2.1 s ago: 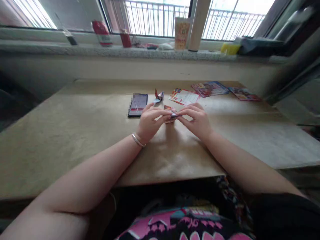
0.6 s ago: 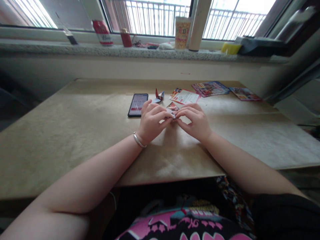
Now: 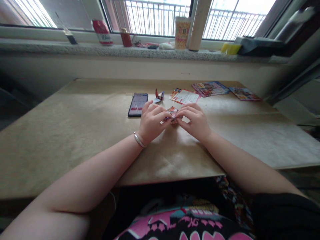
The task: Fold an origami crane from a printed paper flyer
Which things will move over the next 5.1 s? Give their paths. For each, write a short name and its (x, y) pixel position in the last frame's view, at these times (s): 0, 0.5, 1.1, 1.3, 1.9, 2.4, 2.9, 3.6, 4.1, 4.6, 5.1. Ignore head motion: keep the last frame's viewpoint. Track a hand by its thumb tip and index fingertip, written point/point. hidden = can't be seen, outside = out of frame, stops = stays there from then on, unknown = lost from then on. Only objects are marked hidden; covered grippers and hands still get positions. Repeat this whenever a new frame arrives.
folded printed paper flyer: (173, 115) (173, 116) (173, 115) (173, 115) (173, 115) (173, 114) (174, 114) (175, 113) (176, 110) (177, 109) (177, 112)
left hand: (173, 118)/(171, 118) (174, 120)/(172, 119) (174, 120)/(171, 120) (173, 120)/(170, 120) (173, 120)/(169, 119) (174, 121)/(171, 120) (174, 119)/(169, 120) (169, 115)/(167, 114) (164, 112)/(166, 112) (166, 116)/(170, 121) (166, 121)/(172, 125)
right hand: (177, 118)/(176, 119) (177, 119)/(175, 120) (179, 118)/(178, 119) (179, 118)/(178, 119) (183, 116)/(181, 117) (180, 118)/(180, 120) (180, 118)/(179, 119) (183, 117)/(182, 119) (186, 112)/(184, 110) (185, 109)/(190, 98) (188, 106)/(190, 97)

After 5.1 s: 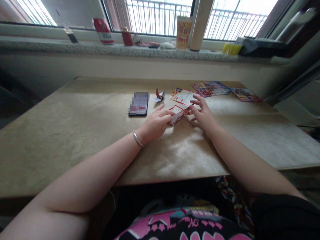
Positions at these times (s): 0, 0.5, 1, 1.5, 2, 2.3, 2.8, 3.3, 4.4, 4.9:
folded printed paper flyer: (178, 112) (178, 114) (176, 119) (175, 118) (175, 117) (174, 116) (175, 115) (175, 117) (176, 125) (175, 123)
left hand: (167, 121)/(173, 125) (168, 128)/(178, 120) (174, 135)/(179, 129) (175, 135)/(179, 131) (175, 133)/(179, 129) (174, 132)/(180, 129) (177, 140)/(188, 130) (176, 140)/(187, 133) (177, 139)/(182, 113) (178, 137)/(178, 107)
right hand: (189, 106)/(191, 97) (186, 111)/(188, 108) (188, 113)/(187, 108) (184, 118)/(182, 112) (183, 115)/(182, 111) (184, 114)/(182, 112) (186, 113)/(186, 113) (185, 113)/(187, 104) (181, 115)/(186, 119) (179, 119)/(181, 120)

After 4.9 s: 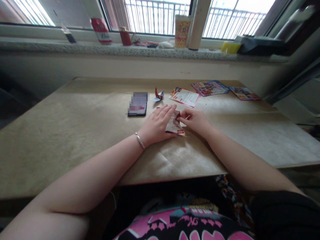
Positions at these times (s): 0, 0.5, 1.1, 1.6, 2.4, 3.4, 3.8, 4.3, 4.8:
folded printed paper flyer: (174, 123) (172, 119) (169, 115) (169, 116) (171, 113) (173, 114) (175, 113) stops
left hand: (177, 136)/(176, 106) (170, 127)/(175, 103) (172, 121)/(171, 106) (172, 118)/(171, 114) (173, 115)/(171, 114) (172, 119)/(171, 120) stops
right hand: (178, 119)/(180, 119) (177, 117)/(178, 117) (178, 121)/(173, 114) (178, 117)/(175, 116) (179, 115)/(179, 116) (177, 119)/(176, 121) (177, 120)/(175, 121) (177, 119)/(176, 121) (180, 118)/(178, 120)

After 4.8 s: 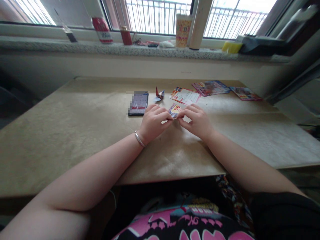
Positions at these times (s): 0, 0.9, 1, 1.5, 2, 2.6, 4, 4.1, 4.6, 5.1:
left hand: (173, 118)/(170, 121) (173, 119)/(169, 121) (173, 119)/(170, 121) (170, 115)/(170, 118) (167, 121)/(173, 124) (173, 126)/(175, 114) (173, 126)/(174, 125) (173, 128)/(174, 125) (174, 130)/(178, 126) (173, 131)/(179, 127)
right hand: (180, 118)/(179, 119) (182, 117)/(180, 119) (182, 117)/(180, 119) (184, 112)/(184, 109) (182, 115)/(184, 101) (186, 113)/(184, 114) (180, 116)/(180, 113) (180, 115)/(181, 112) (183, 111)/(185, 110) (185, 108)/(189, 105)

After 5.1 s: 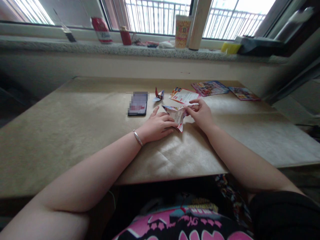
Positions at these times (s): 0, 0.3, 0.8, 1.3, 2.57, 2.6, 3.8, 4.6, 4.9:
folded printed paper flyer: (176, 116) (177, 118) (175, 118) (175, 118) (172, 123) (172, 123) (170, 115) stops
left hand: (173, 131)/(179, 127) (173, 131)/(178, 127) (177, 135)/(179, 128) (177, 134)/(178, 127) (173, 131)/(177, 107) (173, 131)/(177, 107) (173, 121)/(170, 112) (171, 118)/(170, 114) (173, 117)/(171, 115)
right hand: (184, 108)/(189, 105) (183, 111)/(188, 113) (180, 115)/(185, 116) (180, 114)/(185, 116) (176, 121)/(182, 122) (176, 121)/(182, 122) (176, 119)/(172, 115) (177, 117)/(176, 116) (176, 117)/(176, 116)

